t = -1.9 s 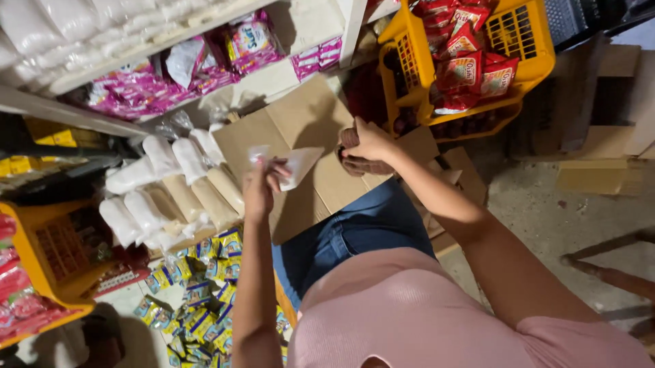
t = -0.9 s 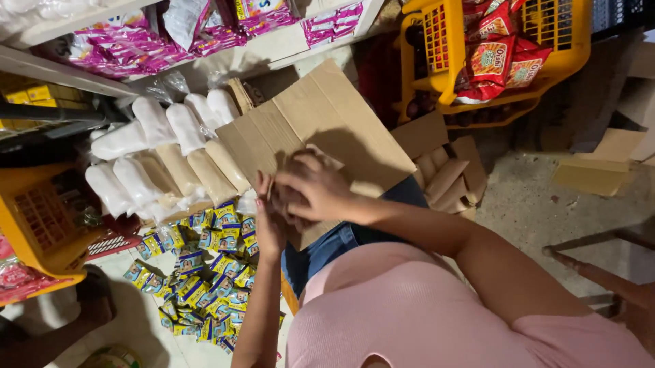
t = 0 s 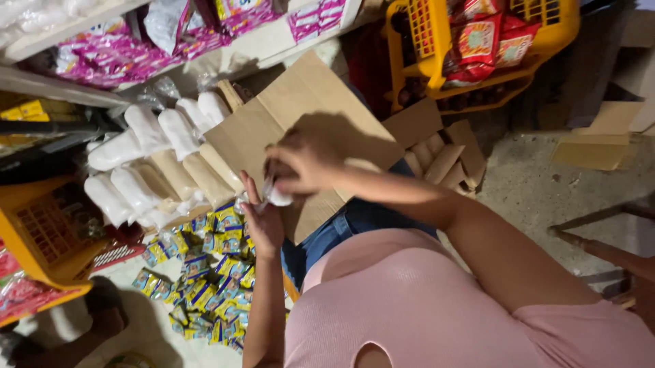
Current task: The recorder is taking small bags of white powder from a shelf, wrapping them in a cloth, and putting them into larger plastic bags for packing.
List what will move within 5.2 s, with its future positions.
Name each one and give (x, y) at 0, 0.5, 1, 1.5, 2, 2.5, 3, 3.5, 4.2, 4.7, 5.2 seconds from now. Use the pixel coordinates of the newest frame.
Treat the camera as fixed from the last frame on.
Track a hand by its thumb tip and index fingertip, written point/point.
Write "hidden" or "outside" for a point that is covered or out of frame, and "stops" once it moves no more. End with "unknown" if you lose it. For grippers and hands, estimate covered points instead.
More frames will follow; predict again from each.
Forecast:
knotted plastic bag of white powder: (283, 192) (299, 194) (308, 188) (315, 184) (299, 178) (286, 150) (285, 158) (288, 157) (301, 172) (285, 194) (280, 173)
brown cloth: (287, 167) (318, 182) (340, 196) (348, 176) (334, 165) (282, 179) (277, 194) (279, 193) (326, 165) (306, 181) (300, 198)
left hand: (241, 204)/(248, 173) (274, 183)/(265, 147) (332, 146)/(324, 164) (285, 160)/(302, 141) (275, 175)/(304, 150) (266, 174)/(282, 158) (257, 201)/(255, 172) (249, 203)/(248, 180) (303, 172)/(270, 150) (245, 176)/(272, 148) (261, 175)/(289, 151)
right hand: (281, 180)/(278, 152) (306, 187)/(288, 163) (326, 204)/(307, 179) (321, 190)/(308, 179) (314, 194)/(300, 172) (283, 214)/(265, 191) (273, 229)/(254, 209) (280, 223)/(259, 207) (311, 160)/(303, 160) (289, 179)/(284, 149) (295, 219)/(269, 203)

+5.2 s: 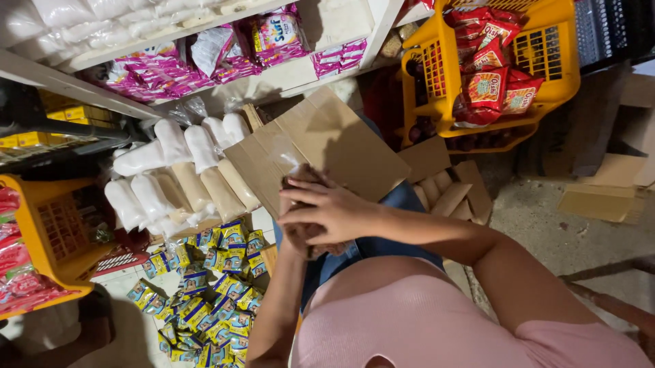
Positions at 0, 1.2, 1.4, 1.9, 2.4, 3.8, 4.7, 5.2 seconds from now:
knotted plastic bag of white powder: (297, 189) (278, 166) (283, 166) (277, 166) (311, 183) (303, 181) (349, 206) (335, 207)
brown cloth: (315, 213) (303, 188) (298, 212) (312, 196) (344, 196) (321, 173) (381, 99) (357, 163)
left hand: (280, 190)/(307, 170) (261, 164)/(278, 138) (249, 163)/(272, 137) (262, 170)/(264, 144) (331, 193)/(294, 165) (318, 189)/(312, 169) (330, 186)/(339, 168) (330, 175)/(282, 147)
right hand: (309, 232)/(287, 214) (285, 210)/(269, 181) (293, 246)/(268, 227) (308, 216)/(294, 190) (328, 170)/(308, 173) (317, 175)/(306, 133) (378, 86)/(379, 50) (346, 168)/(335, 118)

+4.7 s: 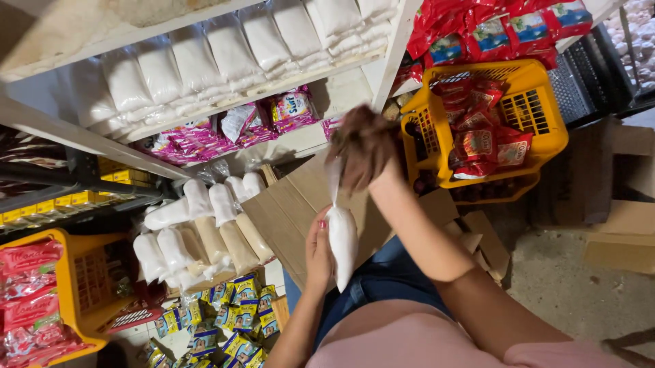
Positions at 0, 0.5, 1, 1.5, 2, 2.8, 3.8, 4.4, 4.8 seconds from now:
knotted plastic bag of white powder: (342, 243) (327, 243) (328, 239) (317, 241) (330, 249) (298, 224) (330, 209) (343, 227) (367, 246)
brown cloth: (363, 148) (345, 202) (335, 184) (369, 131) (319, 208) (345, 232) (358, 242) (363, 243) (325, 223)
left hand: (323, 224)/(332, 209) (322, 214)/(280, 190) (313, 218)/(307, 200) (300, 213)/(317, 209) (302, 213)/(309, 197) (259, 231)/(275, 190) (349, 226)/(319, 193) (359, 235)/(326, 196) (381, 257)/(373, 227)
right hand: (360, 138)/(360, 110) (335, 207)/(325, 165) (334, 178)/(323, 146) (363, 115)/(358, 113) (312, 211)/(305, 181) (334, 241)/(321, 210) (339, 203)/(325, 193) (329, 199)/(309, 213) (334, 208)/(303, 223)

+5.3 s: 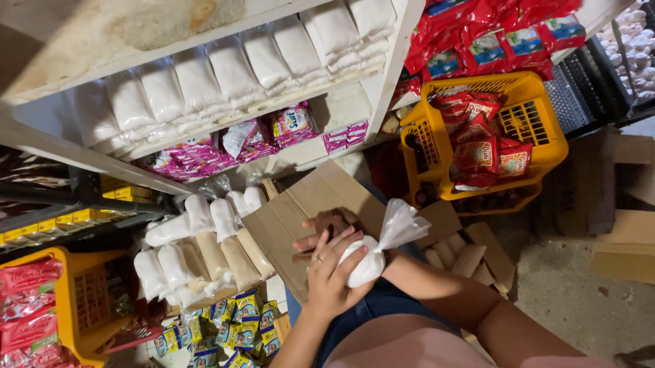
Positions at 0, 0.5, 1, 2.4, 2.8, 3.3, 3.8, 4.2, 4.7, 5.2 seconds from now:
knotted plastic bag of white powder: (361, 262) (317, 257) (318, 241) (308, 249) (296, 256) (305, 235) (284, 259) (281, 262) (297, 241) (323, 245)
brown cloth: (330, 227) (355, 243) (351, 260) (353, 271) (353, 271) (349, 255) (315, 230) (312, 231) (327, 230) (357, 276)
left hand: (376, 270)/(364, 247) (324, 260)/(290, 221) (326, 236)/(290, 214) (297, 243)/(303, 237) (256, 266)/(271, 260) (268, 244)/(279, 242) (257, 269)/(269, 255) (256, 271)/(269, 265) (252, 267)/(267, 263) (311, 245)/(321, 255)
right hand: (337, 218)/(304, 229) (332, 274)/(325, 251) (341, 273)/(321, 235) (314, 269)/(295, 242) (327, 251)/(314, 221) (340, 274)/(332, 256) (283, 254)/(279, 235) (277, 245)/(277, 237) (317, 225)/(320, 209) (338, 273)/(322, 225)

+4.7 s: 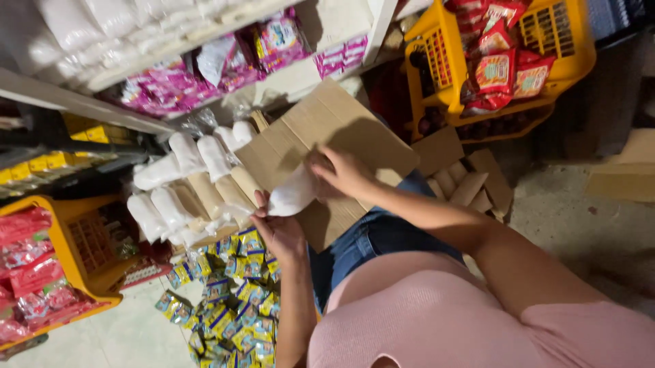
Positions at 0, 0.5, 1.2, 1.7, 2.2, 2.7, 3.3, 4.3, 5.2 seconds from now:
knotted plastic bag of white powder: (294, 191) (322, 196) (342, 187) (344, 162) (318, 105) (290, 43) outside outside outside
brown cloth: (325, 176) (362, 222) stops
left hand: (248, 220)/(264, 216) (308, 197)/(320, 207) (366, 220)/(333, 170) (351, 178)/(340, 154) (307, 99)/(311, 86) (264, 23)/(279, 17) outside outside outside
right hand: (314, 173)/(317, 155) (339, 224)/(320, 175) (343, 190)/(329, 157) (328, 138)/(323, 112) (298, 41)/(289, 42) (297, 47)/(304, 2) outside outside outside

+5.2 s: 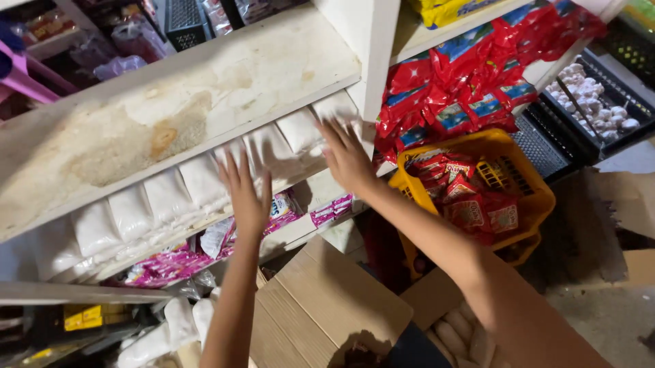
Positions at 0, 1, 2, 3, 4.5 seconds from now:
knotted plastic bag of white powder: (204, 319) (204, 319) (204, 319) (234, 322) (237, 325)
left hand: (268, 177)/(244, 153) outside/(268, 361) outside (258, 329)/(236, 337) (254, 335)/(236, 342)
right hand: (322, 151)/(317, 126) (319, 185)/(317, 158) unknown

